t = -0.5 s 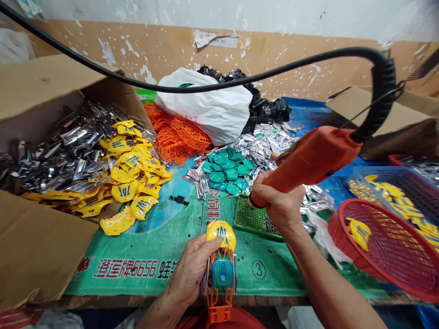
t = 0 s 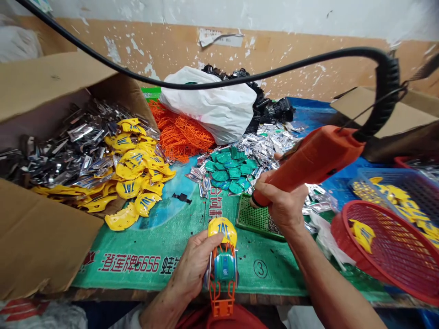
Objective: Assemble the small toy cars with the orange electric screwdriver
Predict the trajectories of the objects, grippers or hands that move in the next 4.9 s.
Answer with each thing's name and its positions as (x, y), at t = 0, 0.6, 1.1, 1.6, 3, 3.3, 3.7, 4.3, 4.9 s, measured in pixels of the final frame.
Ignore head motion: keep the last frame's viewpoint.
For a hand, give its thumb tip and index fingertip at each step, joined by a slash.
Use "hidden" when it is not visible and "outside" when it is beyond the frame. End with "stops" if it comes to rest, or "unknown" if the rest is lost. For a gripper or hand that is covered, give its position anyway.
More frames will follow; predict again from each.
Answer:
orange electric screwdriver: (310, 163) (322, 212) (311, 206) (317, 213) (314, 169) (313, 168) (309, 170) (343, 191) (312, 208)
toy car with yellow hood and teal roof: (222, 266) (222, 265) (222, 265) (221, 267) (223, 268) (222, 269) (220, 274) (227, 272) (225, 278)
right hand: (255, 182)/(263, 182) (277, 227)/(297, 168) (258, 225)/(275, 174) (253, 231)/(270, 186) (258, 188)/(264, 188) (256, 187)/(266, 183) (255, 187)/(264, 184) (275, 208)/(295, 163) (260, 236)/(274, 175)

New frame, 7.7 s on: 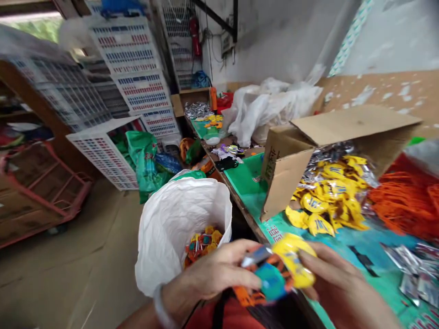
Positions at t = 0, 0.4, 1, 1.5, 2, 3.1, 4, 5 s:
toy car with yellow hood and teal roof: (273, 272) (193, 230) hidden hidden hidden hidden hidden hidden
orange plastic car frame: hidden hidden hidden hidden hidden (402, 290) outside outside
left hand: (264, 287)/(271, 256) (187, 232)/(186, 220) (366, 273)/(369, 275) (401, 241)/(402, 228) unknown
right hand: (278, 242)/(272, 245) (207, 214)/(206, 212) (393, 248)/(395, 244) (435, 295)/outside outside outside outside/(426, 326) outside

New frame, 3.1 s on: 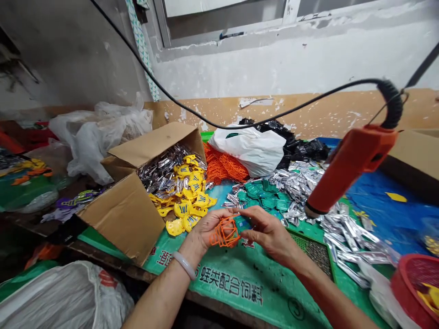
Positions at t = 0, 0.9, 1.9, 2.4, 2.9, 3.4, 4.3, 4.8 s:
orange plastic car frame: (226, 232) (247, 257) (243, 259) (243, 264) (239, 246) (248, 252) (245, 253) (244, 255)
teal plastic car roof: hidden hidden hidden hidden (252, 249) (266, 252) (252, 257) (251, 259)
left hand: (233, 218)/(240, 213) (240, 244)/(237, 230) (244, 242)/(251, 252) (257, 253)/(263, 264) (246, 243)/(252, 245) (245, 237)/(257, 244) (252, 252)/(255, 247) (255, 263)/(256, 251)
right hand: (240, 233)/(233, 212) (242, 269)/(237, 243) (251, 251)/(242, 235) (244, 246)/(242, 225) (248, 257)/(248, 242) (262, 260)/(264, 248) (251, 264)/(250, 254) (250, 268)/(249, 255)

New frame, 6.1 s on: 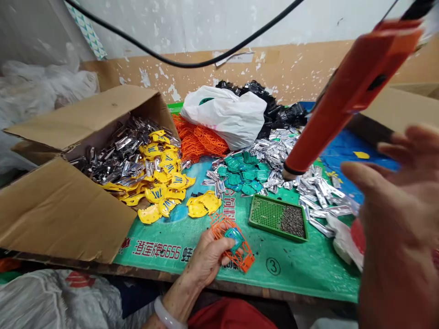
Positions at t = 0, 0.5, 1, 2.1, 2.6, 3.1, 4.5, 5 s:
orange electric screwdriver: (346, 96) (310, 137) (312, 156) (303, 160) (319, 155) (318, 194) (344, 184) (316, 160)
orange plastic car frame: (233, 244) (235, 246) (240, 245) (243, 245) (245, 248) stops
teal plastic car roof: (234, 239) (238, 242) (242, 241) (245, 240) (246, 241) stops
left hand: (237, 242)/(237, 231) (240, 246)/(243, 239) (245, 244)/(246, 241) (247, 244)/(247, 238) (249, 242)/(248, 240) (249, 245)/(251, 237) (248, 246)/(250, 240) (249, 246)/(246, 240)
right hand: (335, 167)/(392, 128) (269, 161)/(277, 154) (272, 171)/(279, 167) (263, 176)/(270, 177) (272, 173)/(279, 173) (282, 211)/(296, 166) (289, 200)/(307, 159) (271, 177)/(277, 177)

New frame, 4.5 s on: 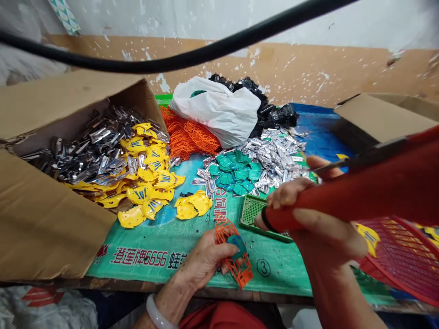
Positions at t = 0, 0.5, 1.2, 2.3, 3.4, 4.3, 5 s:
orange electric screwdriver: (357, 192) (314, 162) (305, 167) (349, 183) (338, 205) (349, 210) (315, 165)
orange plastic car frame: (234, 254) (236, 251) (236, 253) (233, 246) (230, 246) (232, 246) (234, 243)
teal plastic car roof: (236, 246) (238, 246) (237, 247) (232, 239) (231, 238) (231, 238) (235, 236)
left hand: (240, 248)/(242, 242) (242, 249)/(238, 242) (238, 248)/(237, 239) (234, 240)/(232, 230) (234, 240)/(232, 232) (232, 237)/(230, 229) (236, 235)/(231, 230)
right hand: (290, 205)/(309, 161) (266, 177)/(272, 178) (259, 182)/(266, 183) (294, 196)/(307, 163) (280, 227)/(292, 182) (291, 228)/(299, 182) (263, 179)/(273, 181)

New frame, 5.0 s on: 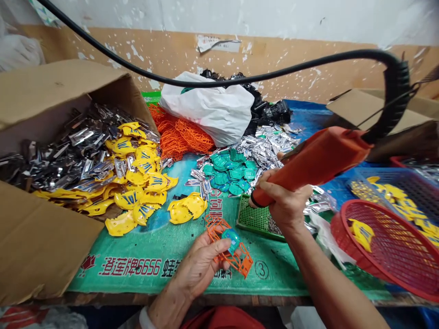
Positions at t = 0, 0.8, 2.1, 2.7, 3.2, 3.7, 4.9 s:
orange electric screwdriver: (312, 164) (302, 166) (323, 212) (325, 219) (341, 218) (339, 157) (309, 94)
orange plastic car frame: (230, 248) (231, 247) (230, 246) (229, 247) (231, 246) (227, 259) (203, 261)
teal plastic car roof: (231, 240) (231, 239) (229, 235) (230, 238) (232, 237) (231, 251) (205, 254)
left hand: (232, 239)/(228, 233) (230, 234)/(231, 230) (227, 234)/(229, 227) (229, 232)/(231, 232) (230, 235)/(232, 232) (225, 245)/(222, 238) (198, 242)/(199, 235)
right hand: (259, 180)/(269, 181) (256, 181)/(262, 182) (279, 232)/(287, 179) (264, 245)/(272, 194) (285, 241)/(290, 183) (286, 179)/(292, 175) (224, 202)/(220, 200)

